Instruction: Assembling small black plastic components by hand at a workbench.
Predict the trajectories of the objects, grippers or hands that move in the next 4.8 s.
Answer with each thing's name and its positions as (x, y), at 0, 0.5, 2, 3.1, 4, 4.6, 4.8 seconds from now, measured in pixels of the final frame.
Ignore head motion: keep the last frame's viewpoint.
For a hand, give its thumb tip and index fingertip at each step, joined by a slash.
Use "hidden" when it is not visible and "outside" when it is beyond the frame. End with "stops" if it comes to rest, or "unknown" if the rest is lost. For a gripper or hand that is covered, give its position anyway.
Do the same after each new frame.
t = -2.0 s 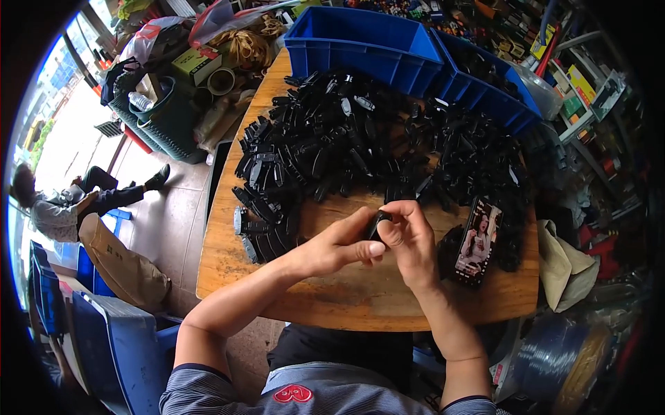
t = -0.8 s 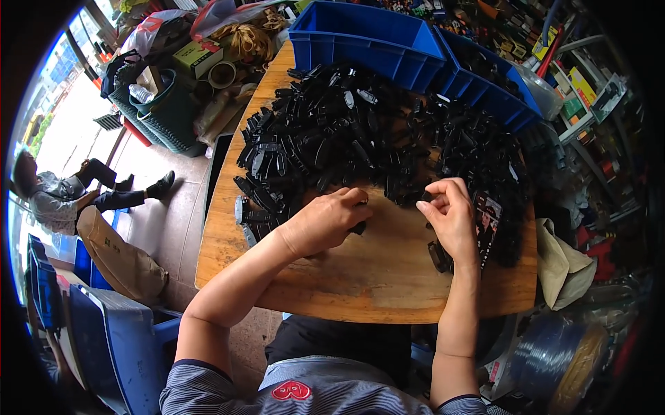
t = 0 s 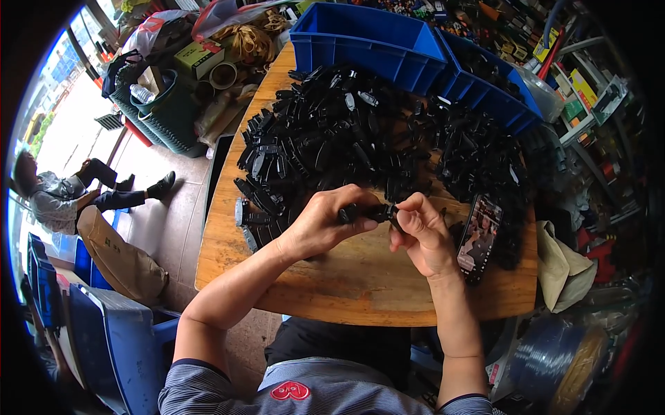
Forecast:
bunch of black plastic clips: (362, 214) (363, 218) (359, 265) (343, 196) (361, 211) stops
left hand: (376, 229)/(375, 204) (375, 228)/(375, 207) (357, 270)/(360, 253) (358, 213)/(353, 197) (369, 230)/(372, 205) stops
right hand: (404, 214)/(400, 210) (401, 215)/(403, 224) (418, 201)/(423, 186) (384, 223)/(386, 204) (406, 206)/(403, 203) stops

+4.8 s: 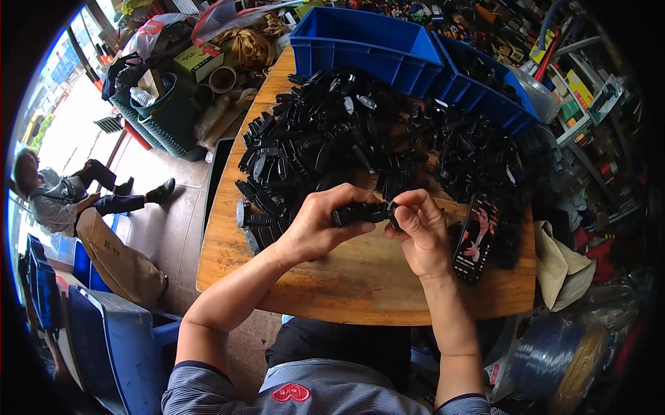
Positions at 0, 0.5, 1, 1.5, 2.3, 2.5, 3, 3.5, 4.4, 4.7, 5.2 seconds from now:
bunch of black plastic clips: (359, 214) (357, 224) (325, 178) (338, 194) (350, 204) (350, 205) (340, 207) (346, 196) (352, 192) (414, 141) hidden
small black plastic piece: (394, 218) (385, 238) hidden hidden hidden hidden hidden hidden hidden hidden hidden
small black plastic piece: hidden hidden hidden hidden (386, 212) (390, 220) (381, 229) (374, 201) hidden hidden hidden
left hand: (373, 230)/(374, 203) (367, 239)/(371, 216) (349, 187)/(351, 180) (356, 204)/(360, 188) (366, 223)/(367, 197) (364, 224)/(366, 197) (354, 226)/(359, 201) (361, 204)/(365, 188) (359, 210)/(365, 181) (421, 147)/(426, 133) (467, 80)/(470, 74)
right hand: (403, 210)/(400, 203) (385, 225)/(379, 212) (366, 165)/(373, 157) (368, 201)/(369, 195) (394, 204)/(380, 193) (393, 203)/(379, 195) (382, 210)/(372, 202) (365, 208)/(375, 198) (424, 237)/(426, 220) (383, 230)/(390, 212) (375, 235)/(381, 214)

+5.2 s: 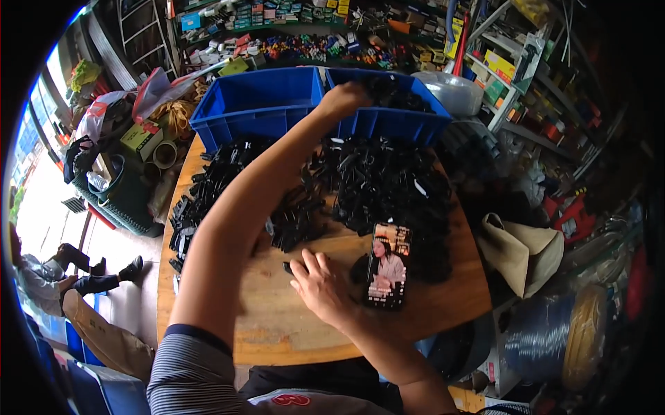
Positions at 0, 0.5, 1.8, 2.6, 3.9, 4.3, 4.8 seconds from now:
bunch of black plastic clips: hidden hidden hidden hidden (278, 268) (282, 271) (221, 242)
small black plastic piece: hidden hidden hidden hidden (277, 294) (277, 294) (290, 292)
left hand: (355, 110)/(360, 101) (263, 242)/(270, 219) (239, 237)/(238, 217) (289, 261)/(284, 251) (273, 279)/(271, 267) (275, 281)/(279, 257) (228, 252)/(230, 227)
right hand: (293, 284)/(293, 265) (323, 257)/(324, 246) (318, 257)/(322, 247) (319, 261)/(320, 250) (297, 267)/(301, 261) (292, 269)/(287, 252) (301, 297)/(288, 281)

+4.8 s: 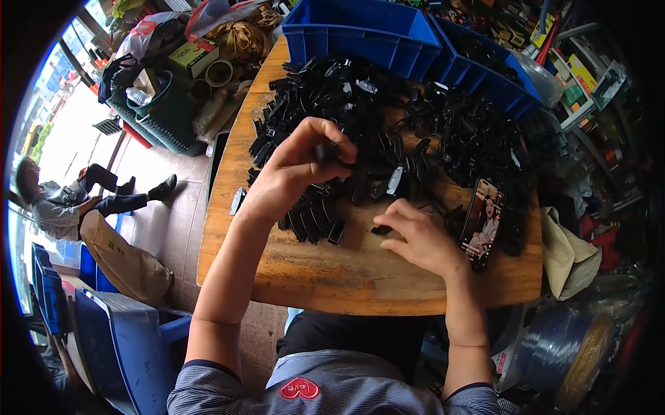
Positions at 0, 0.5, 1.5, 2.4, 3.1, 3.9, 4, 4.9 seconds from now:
bunch of black plastic clips: (330, 154) (358, 215) (368, 209) (328, 166) (361, 200) (368, 206) (368, 206) (375, 210)
small black plastic piece: (381, 229) (422, 196) (392, 223) hidden hidden hidden hidden hidden
small black plastic piece: hidden hidden hidden (417, 218) (417, 218) (402, 205) (402, 206) hidden
left hand: (341, 167)/(346, 138) (359, 216)/(373, 201) (383, 223)/(381, 201) (353, 176)/(360, 159) (374, 202)/(388, 202) (387, 219)/(388, 192) (387, 219)/(388, 192) (396, 227)/(396, 207)
right hand: (388, 237)/(381, 217) (428, 199)/(430, 187) (397, 208)/(381, 195) (419, 183)/(415, 161) (403, 226)/(412, 193) (415, 204)/(411, 194) (414, 204)/(411, 195) (396, 201)/(390, 190)

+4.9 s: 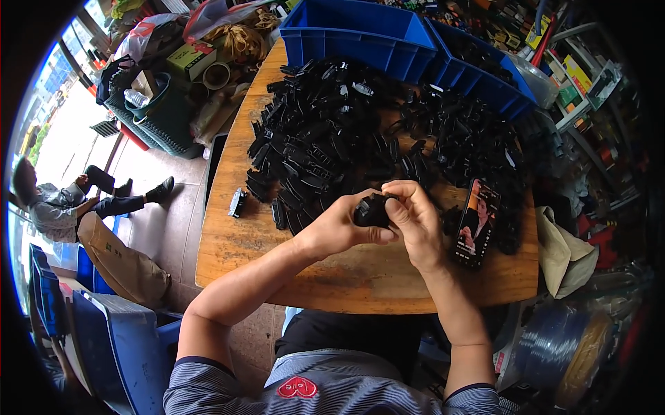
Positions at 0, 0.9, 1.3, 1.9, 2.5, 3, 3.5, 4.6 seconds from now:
bunch of black plastic clips: (372, 211) (368, 208) (353, 184) (360, 196) (357, 192) (381, 144) hidden hidden
small black plastic piece: hidden hidden (421, 203) (399, 205) (383, 214) hidden hidden hidden
left hand: (393, 226)/(393, 207) (370, 217)/(374, 197) (366, 207)/(365, 180) (376, 219)/(376, 193) (376, 211)/(372, 189) (401, 153)/(405, 148) (483, 77)/(484, 68) (367, 199)/(377, 189)
right hand: (392, 202)/(387, 191) (386, 214)/(389, 186) (422, 212)/(425, 189) (408, 204)/(404, 194) (392, 208)/(380, 184) (425, 181)/(410, 170) (445, 176)/(437, 167) (428, 174)/(414, 171)

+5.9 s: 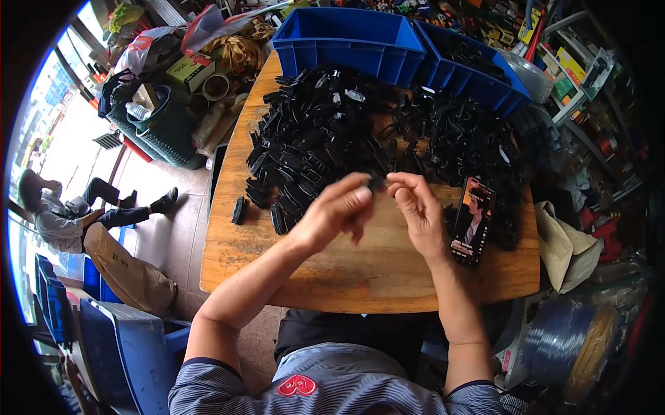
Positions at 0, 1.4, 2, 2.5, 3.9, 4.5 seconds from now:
bunch of black plastic clips: (375, 184) (366, 213) (349, 176) (296, 152) (386, 193) (391, 197)
left hand: (366, 186)/(380, 190) (373, 222)/(377, 200) (362, 192)/(367, 164) (323, 163)/(325, 135) (393, 209)/(402, 183) (394, 213)/(400, 185)
right hand: (392, 195)/(390, 182) (395, 204)/(385, 203) (411, 182)/(415, 169) (408, 203)/(411, 199) (424, 196)/(423, 172) (418, 188)/(415, 175)

